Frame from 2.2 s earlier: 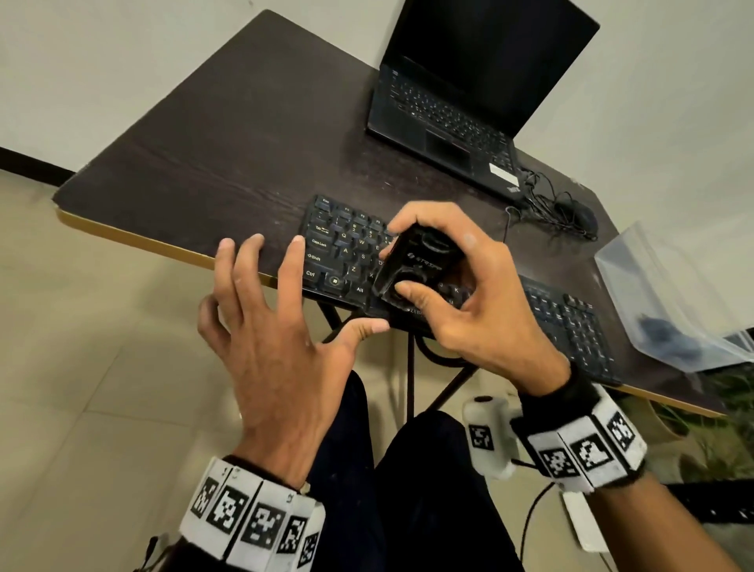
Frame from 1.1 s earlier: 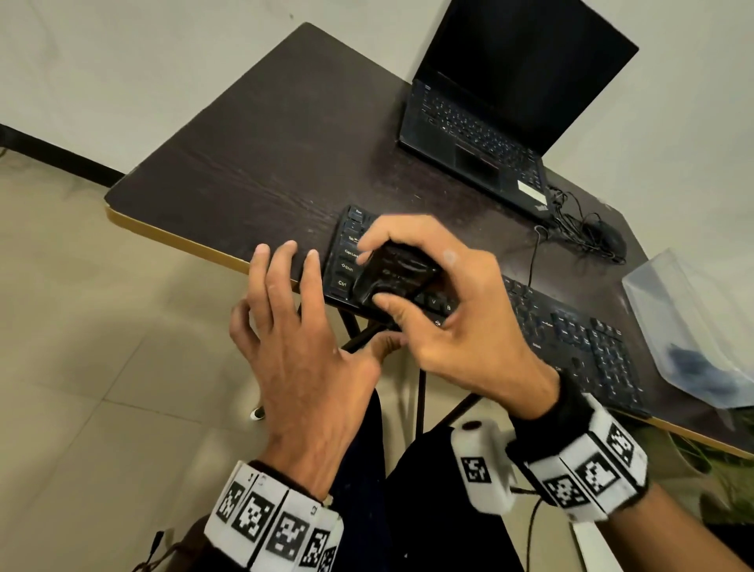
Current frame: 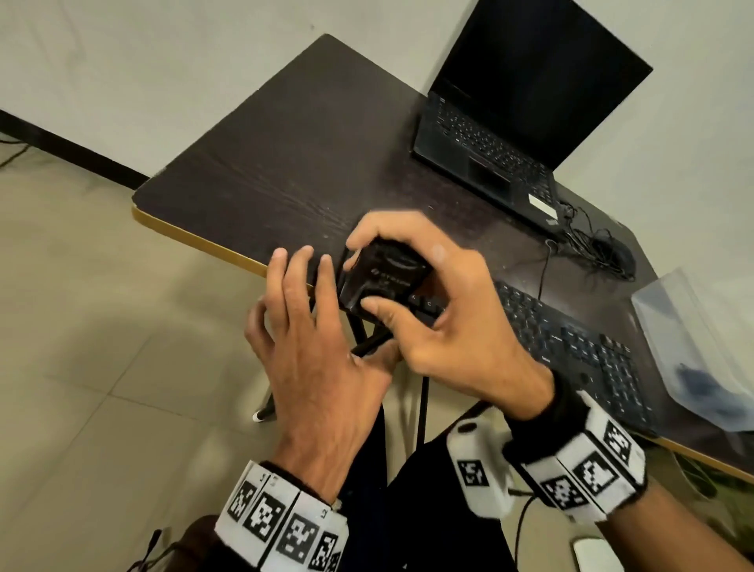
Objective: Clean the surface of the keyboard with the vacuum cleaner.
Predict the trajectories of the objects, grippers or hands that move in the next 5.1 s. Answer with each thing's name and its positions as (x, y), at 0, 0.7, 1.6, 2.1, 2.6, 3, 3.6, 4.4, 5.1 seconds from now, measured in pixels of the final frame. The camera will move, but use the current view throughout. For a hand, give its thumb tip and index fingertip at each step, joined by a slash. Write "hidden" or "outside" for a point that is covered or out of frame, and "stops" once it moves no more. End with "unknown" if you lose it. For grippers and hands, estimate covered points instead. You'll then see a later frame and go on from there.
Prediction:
small black handheld vacuum cleaner: (384, 278) (402, 219) (360, 233) (355, 220) (375, 189) (366, 204) (380, 187) (375, 190) (363, 193)
left hand: (398, 332)/(319, 264) (424, 345)/(318, 266) (432, 341)/(288, 261) (429, 342)/(288, 259) (430, 347)/(294, 262) (431, 346)/(297, 263) (427, 345)/(331, 274) stops
right hand: (385, 299)/(370, 239) (390, 245)/(383, 180) (353, 254)/(334, 193) (351, 245)/(327, 189) (369, 214)/(354, 154) (362, 235)/(348, 179) (383, 221)/(368, 191) (381, 207)/(362, 194) (365, 208)/(353, 194)

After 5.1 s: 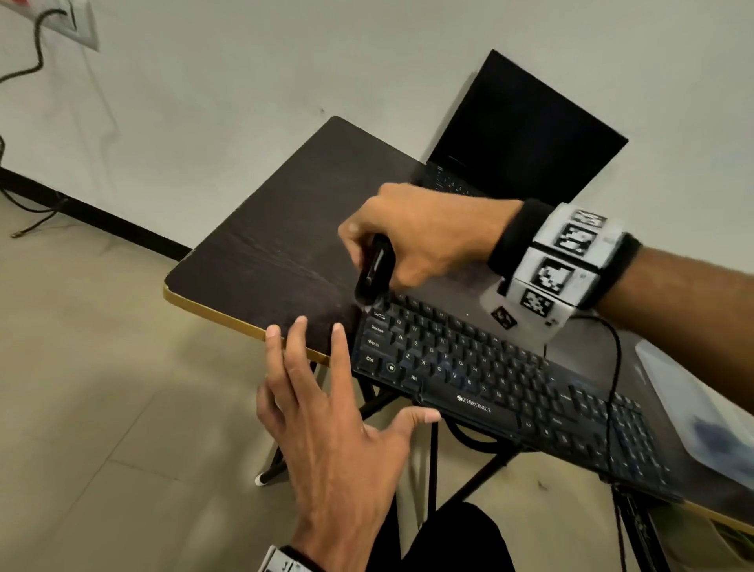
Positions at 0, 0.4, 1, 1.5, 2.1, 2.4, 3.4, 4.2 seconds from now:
small black handheld vacuum cleaner: (375, 269) (380, 254) (440, 269) (475, 291) (440, 264) (535, 313) (479, 305) (573, 342)
right hand: (377, 282)/(366, 271) (385, 261)/(371, 252) (445, 301)/(435, 275) (485, 312)/(473, 298) (432, 291)/(438, 268) (525, 337)/(527, 315) (467, 329)/(477, 307) (554, 365)/(560, 339)

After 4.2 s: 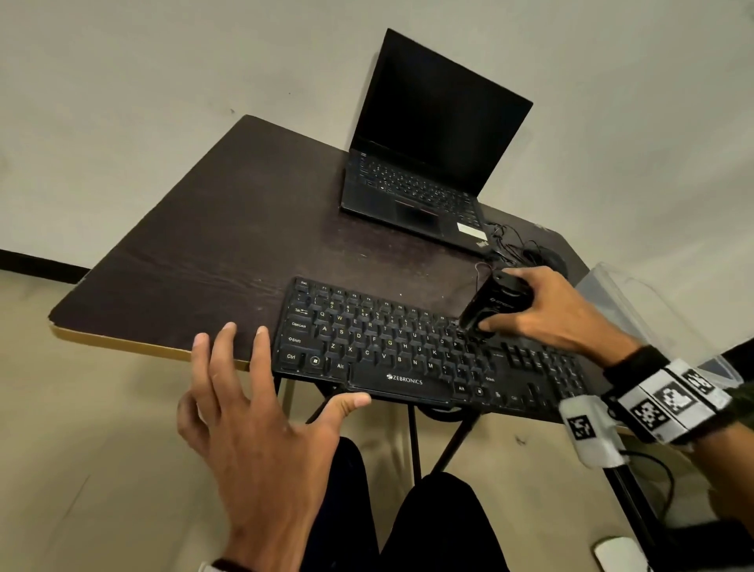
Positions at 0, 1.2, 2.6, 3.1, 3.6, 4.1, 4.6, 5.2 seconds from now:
small black handheld vacuum cleaner: (495, 302) (399, 263) (482, 314) (379, 299) (471, 325) (439, 322) (407, 329) (411, 339)
right hand: (482, 327)/(483, 301) (387, 290)/(395, 262) (468, 340)/(472, 313) (365, 326)/(376, 302) (453, 355)/(467, 334) (417, 348)/(431, 324) (393, 361)/(406, 336) (391, 364)/(405, 338)

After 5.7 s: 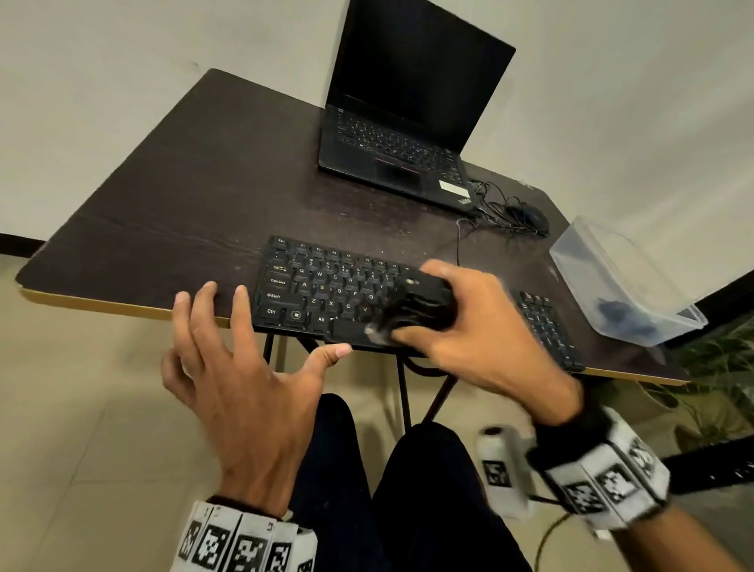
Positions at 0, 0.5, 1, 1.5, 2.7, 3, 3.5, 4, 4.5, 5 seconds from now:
small black handheld vacuum cleaner: (410, 305) (321, 316) (522, 352) (486, 339) (505, 354) (524, 357) (530, 353) (544, 329) (528, 320) (557, 303)
left hand: (342, 343)/(241, 301) (308, 337)/(239, 300) (342, 342)/(235, 301) (344, 341)/(252, 290) (419, 353)/(420, 320) (415, 354)/(417, 321) (410, 357)/(415, 321) stops
right hand: (398, 334)/(415, 314) (309, 342)/(323, 314) (497, 367)/(522, 351) (475, 354)/(495, 335) (499, 365)/(563, 325) (525, 363)/(582, 336) (529, 361)/(590, 332) (537, 341)/(582, 289) (523, 333)/(559, 279) (541, 317)/(582, 266)

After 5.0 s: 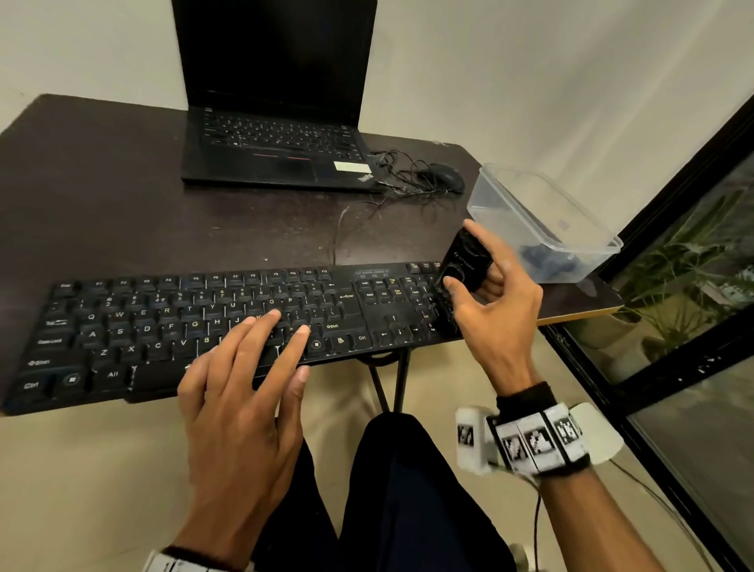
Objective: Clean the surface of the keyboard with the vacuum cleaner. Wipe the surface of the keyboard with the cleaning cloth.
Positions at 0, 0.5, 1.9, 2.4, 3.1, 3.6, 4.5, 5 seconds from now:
small black handheld vacuum cleaner: (462, 267) (465, 249) (521, 284) (472, 229) (459, 234) stops
black cleaning cloth: (550, 259) (550, 259) (550, 259) (550, 259) (550, 259) (549, 211) (326, 352) (258, 366)
left hand: (295, 374)/(297, 332) (295, 373)/(299, 332) (296, 372)/(301, 333) (295, 376)/(298, 337) (295, 372)/(299, 334) (309, 378)/(310, 333) (236, 391)/(103, 354) (245, 378)/(133, 344)
right hand: (444, 287)/(469, 224) (445, 269)/(469, 207) (505, 298)/(542, 243) (464, 230)/(474, 212) (555, 232)/(554, 232) (544, 210)/(544, 207) (329, 351)/(326, 325) (282, 370)/(274, 329)

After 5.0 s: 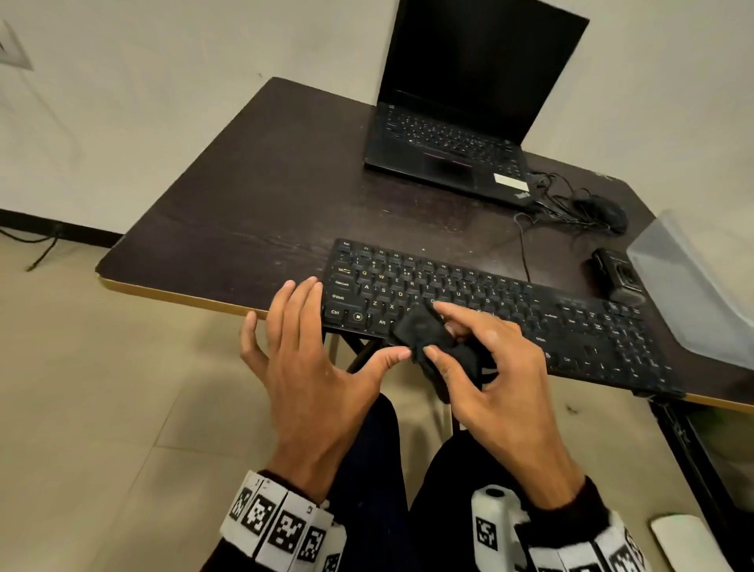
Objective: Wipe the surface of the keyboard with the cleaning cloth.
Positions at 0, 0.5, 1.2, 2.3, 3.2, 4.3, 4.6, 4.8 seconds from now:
black cleaning cloth: (434, 340) (414, 332) (392, 321) (420, 340) (432, 318) (381, 303) (382, 304) (373, 301)
left hand: (406, 346)/(320, 289) (382, 341)/(321, 289) (366, 334)/(322, 289) (394, 344)/(325, 290) (397, 345)/(319, 288) (378, 343)/(314, 287) (375, 340)/(315, 286) (378, 336)/(312, 287)
right hand: (433, 351)/(435, 313) (392, 335)/(392, 322) (365, 313)/(376, 321) (395, 329)/(405, 337) (407, 305)/(414, 312) (351, 295)/(360, 300) (358, 303)/(352, 302) (345, 304)/(345, 297)

